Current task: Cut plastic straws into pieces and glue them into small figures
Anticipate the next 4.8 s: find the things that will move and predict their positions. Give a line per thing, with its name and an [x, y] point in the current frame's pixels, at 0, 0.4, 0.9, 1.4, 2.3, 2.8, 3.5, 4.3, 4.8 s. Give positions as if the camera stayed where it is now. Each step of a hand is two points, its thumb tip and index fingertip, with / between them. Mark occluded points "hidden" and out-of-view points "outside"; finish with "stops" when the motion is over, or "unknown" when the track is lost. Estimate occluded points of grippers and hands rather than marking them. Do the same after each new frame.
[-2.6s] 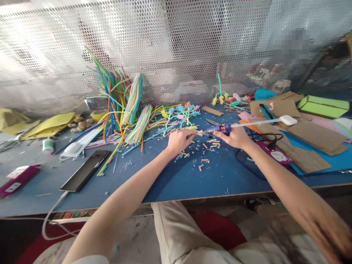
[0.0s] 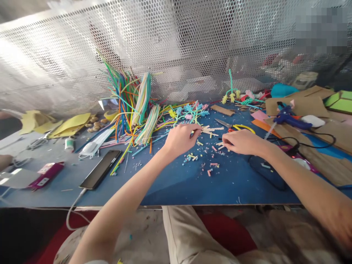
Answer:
cream straw figure: [208, 131] [205, 133] [207, 136] [208, 140] [210, 142] [210, 142] [208, 140] [207, 138] [202, 133]
left hand: [198, 132]/[202, 132] [196, 134]/[198, 134] [199, 138]/[201, 136] [200, 141]/[202, 140] [201, 143]/[204, 141] [201, 143]/[204, 141] [200, 141]/[202, 140] [199, 139]/[200, 138] [194, 135]/[196, 135]
right hand: [226, 144]/[228, 145] [225, 133]/[221, 134] [224, 129]/[226, 131] [219, 135]/[219, 137] [217, 142]/[217, 144] [216, 142]/[218, 144] [219, 139]/[217, 133] [220, 135]/[220, 138] [221, 133]/[222, 136]

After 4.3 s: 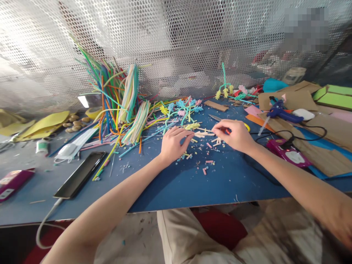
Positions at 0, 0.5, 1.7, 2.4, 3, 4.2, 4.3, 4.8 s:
right hand: [215, 131]/[214, 134] [216, 129]/[217, 132] [217, 126]/[214, 127] [216, 136]/[215, 139] [225, 119]/[221, 119] [202, 144]/[197, 136] [202, 142]/[198, 137] [208, 133]/[206, 133]

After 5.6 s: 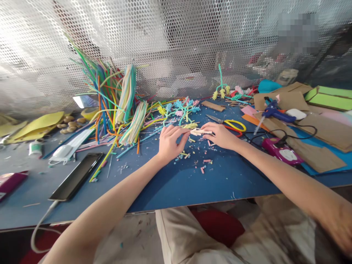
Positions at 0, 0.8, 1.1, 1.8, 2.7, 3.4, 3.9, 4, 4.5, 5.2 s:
right hand: [203, 136]/[199, 135] [199, 139]/[198, 140] [201, 137]/[199, 137] [199, 140]/[197, 139] [203, 138]/[198, 141] [205, 133]/[199, 134] [202, 138]/[203, 140] [203, 137]/[204, 139] [200, 138]/[201, 138] [207, 123]/[208, 126]

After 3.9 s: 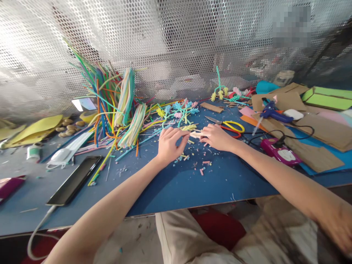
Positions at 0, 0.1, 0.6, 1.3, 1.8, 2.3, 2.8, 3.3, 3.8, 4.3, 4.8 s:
right hand: [201, 140]/[202, 142] [202, 138]/[203, 140] [199, 140]/[200, 140] [206, 125]/[207, 128] [211, 120]/[208, 120] [220, 105]/[213, 108] [212, 113]/[209, 115] [214, 119]/[210, 120] [214, 123]/[211, 123] [216, 122]/[211, 124] [218, 126]/[214, 126]

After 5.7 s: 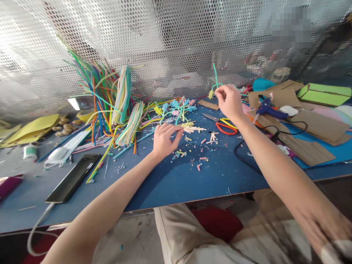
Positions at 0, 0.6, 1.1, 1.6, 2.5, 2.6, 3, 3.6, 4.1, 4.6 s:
right hand: [217, 97]/[214, 93] [222, 104]/[222, 105] [214, 104]/[212, 107] [218, 113]/[217, 110] [215, 108]/[213, 109] [217, 115]/[216, 116] [220, 123]/[217, 123] [219, 123]/[217, 125] [218, 122]/[219, 123] [216, 108]/[213, 108]

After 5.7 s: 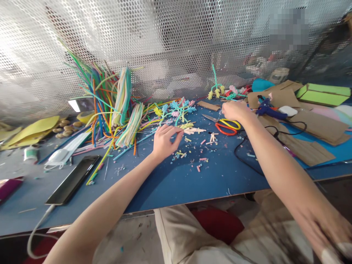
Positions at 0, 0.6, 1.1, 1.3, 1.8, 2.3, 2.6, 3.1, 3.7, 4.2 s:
red and yellow scissors: [222, 124] [222, 124] [222, 124] [222, 124] [222, 124] [221, 124] [223, 113] [228, 105] [231, 94] [219, 95]
cream straw figure: [190, 131] [190, 130] [190, 130] [190, 130] [190, 131] [188, 128] [188, 127] [186, 127] [188, 127] [191, 142]
right hand: [224, 114]/[225, 113] [228, 119]/[230, 115] [225, 110]/[226, 110] [218, 107]/[219, 107] [216, 120]/[217, 112] [222, 130]/[223, 116] [226, 119]/[229, 107] [217, 114]/[231, 103] [226, 103]/[242, 85] [215, 110]/[226, 94]

